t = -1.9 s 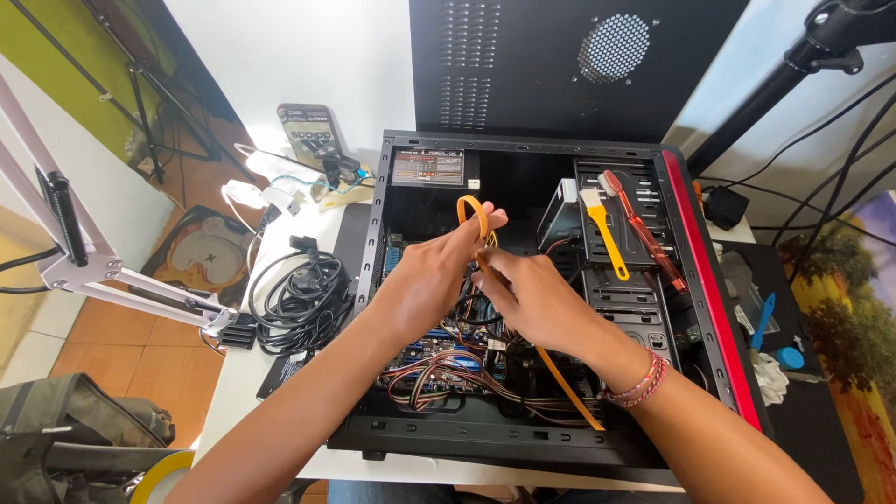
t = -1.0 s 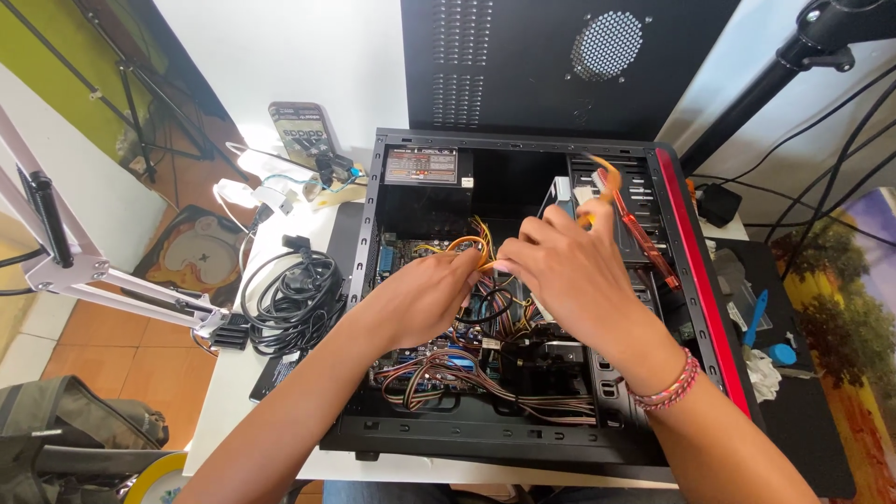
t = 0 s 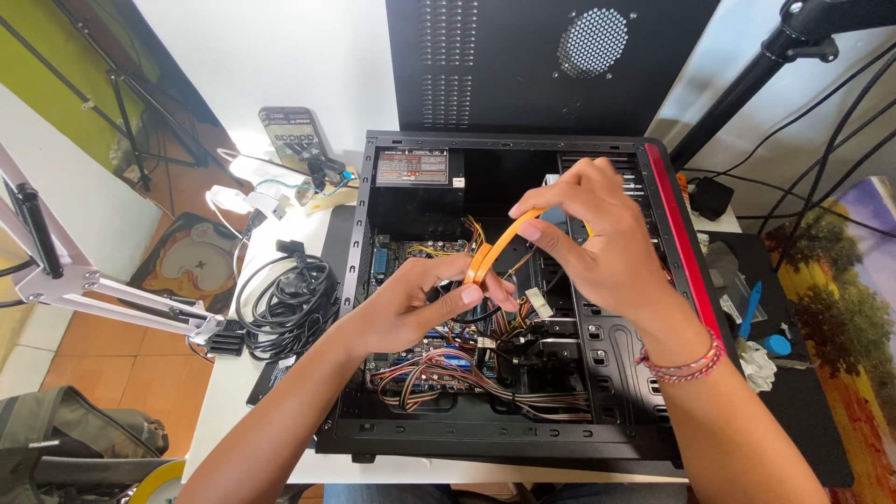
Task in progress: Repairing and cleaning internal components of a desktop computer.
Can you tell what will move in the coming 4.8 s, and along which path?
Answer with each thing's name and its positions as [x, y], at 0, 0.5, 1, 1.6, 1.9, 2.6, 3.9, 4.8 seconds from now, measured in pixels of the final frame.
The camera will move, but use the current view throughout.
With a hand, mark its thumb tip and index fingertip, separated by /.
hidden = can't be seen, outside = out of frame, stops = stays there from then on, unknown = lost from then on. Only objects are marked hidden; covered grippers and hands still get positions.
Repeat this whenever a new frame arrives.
orange SATA cable: [490, 252] [449, 241] [461, 235] [482, 258] [491, 262] [458, 231] [471, 247] [477, 246]
left hand: [482, 290]/[506, 295] [466, 262]/[475, 241] [470, 251]/[475, 225] [483, 279]/[483, 275] [489, 292]/[494, 293] [458, 253]/[473, 252] [471, 261]/[469, 268] [439, 232]/[468, 235]
right hand: [518, 231]/[519, 212] [475, 269]/[453, 245] [467, 312]/[462, 268] [520, 223]/[504, 228] [509, 226]/[513, 202] [502, 237]/[489, 220] [477, 263]/[486, 255] [486, 242]/[486, 226]

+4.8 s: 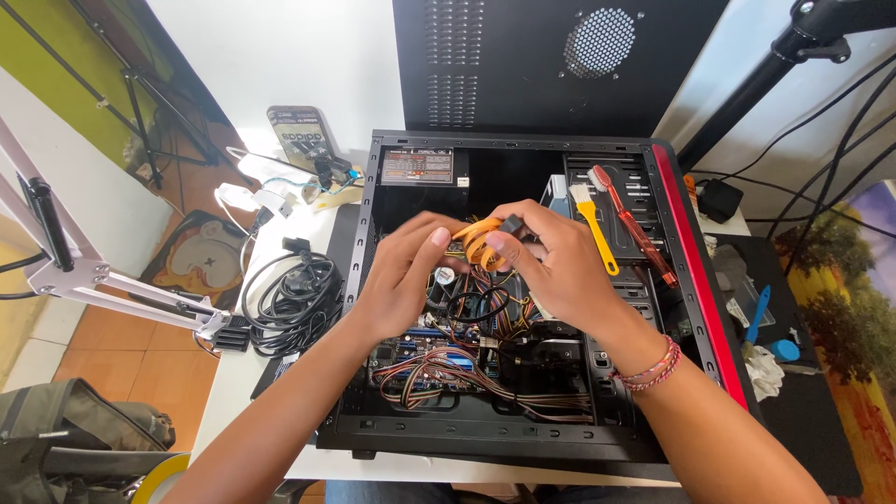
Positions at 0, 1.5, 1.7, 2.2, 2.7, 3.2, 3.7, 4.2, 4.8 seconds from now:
orange SATA cable: [482, 242] [473, 254] [470, 259] [474, 260] [490, 254] [485, 257] [476, 260] stops
left hand: [443, 228]/[473, 232] [480, 272]/[475, 232] [472, 274]/[472, 242] [468, 267]/[459, 244] [474, 265]/[473, 232] [476, 267]/[468, 254] [471, 261]/[475, 256] [464, 257]/[472, 250] [475, 268]/[471, 256]
right hand: [490, 239]/[490, 223] [480, 249]/[482, 242] [477, 257]/[474, 249] [477, 271]/[479, 255] [489, 261]/[488, 242] [482, 265]/[504, 244] [482, 265]/[494, 250] [493, 252]/[485, 228] [490, 259]/[482, 232]

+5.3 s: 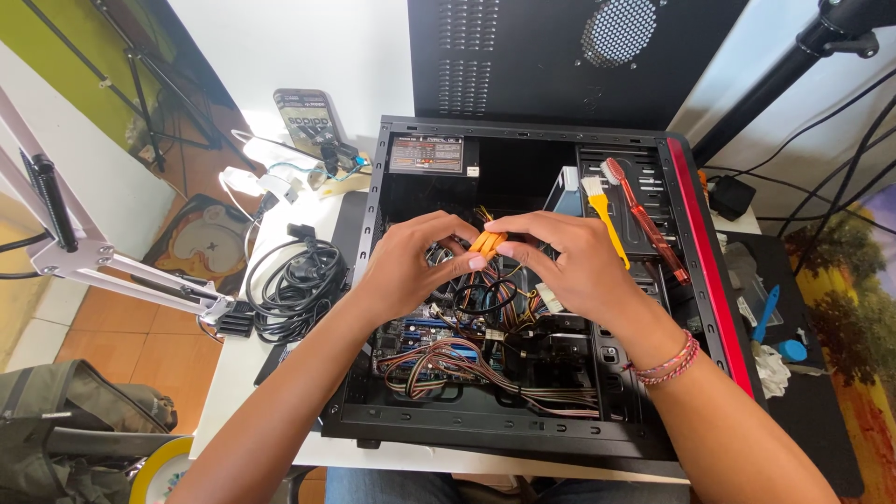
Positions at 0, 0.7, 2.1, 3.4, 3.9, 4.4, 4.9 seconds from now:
orange SATA cable: [487, 244] [485, 245] [495, 246] [490, 246] [494, 245] [485, 254] [471, 253]
left hand: [486, 264]/[478, 246] [483, 266]/[479, 243] [469, 252]/[473, 247] [463, 244]/[470, 253] [461, 245]/[465, 252] [485, 268]/[490, 218] [483, 266]/[497, 232]
right hand: [500, 252]/[491, 222] [503, 252]/[488, 227] [540, 245]/[531, 233] [481, 264]/[478, 239] [487, 261]/[491, 235] [471, 276]/[485, 243] [499, 250]/[499, 239]

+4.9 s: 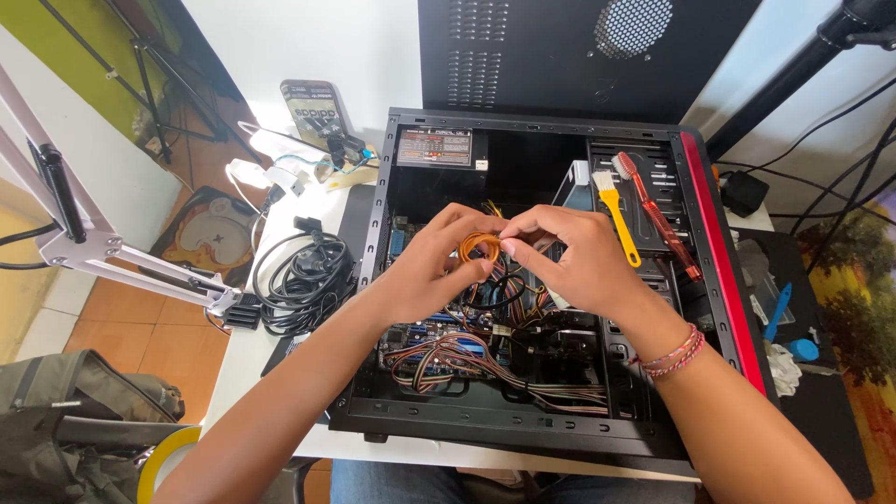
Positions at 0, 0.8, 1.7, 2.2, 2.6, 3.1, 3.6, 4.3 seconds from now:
orange SATA cable: [480, 249] [487, 269] [483, 253] [486, 252] [496, 259] [498, 251] [497, 251] [420, 265]
left hand: [493, 261]/[507, 227] [504, 281]/[495, 264] [488, 283]/[490, 208] [497, 282]/[487, 189] [494, 276]/[501, 201] [477, 248]/[490, 201] [473, 249]/[482, 220] [418, 275]/[411, 234]
right hand: [508, 246]/[508, 235] [519, 264]/[531, 264] [527, 247]/[529, 239] [493, 272]/[462, 243] [492, 284]/[466, 239] [498, 271]/[475, 236] [495, 271]/[479, 240] [416, 292]/[416, 237]

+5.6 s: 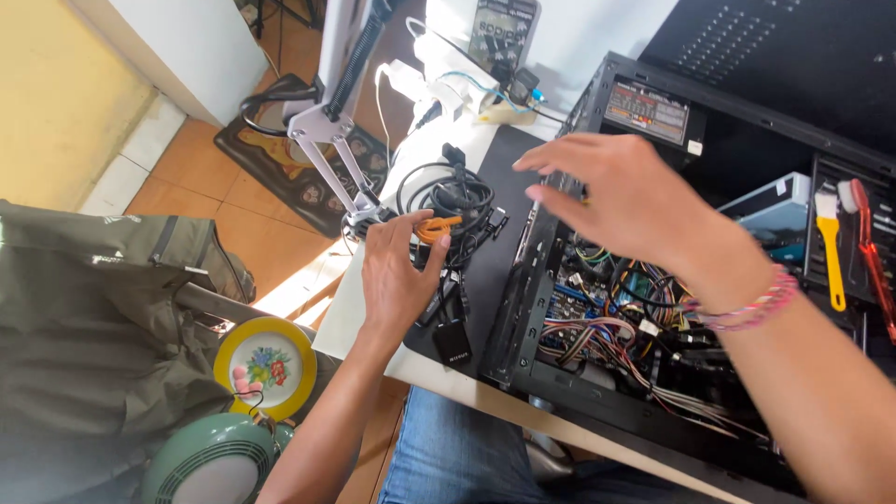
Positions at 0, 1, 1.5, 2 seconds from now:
orange SATA cable: [435, 228] [509, 245] stops
left hand: [445, 238]/[428, 215] [493, 375]/[496, 349] [490, 429]/[495, 410] [497, 406]/[496, 396]
right hand: [532, 199]/[523, 168] [785, 275]/[769, 258] [784, 279]/[769, 262] [749, 291]/[747, 281]

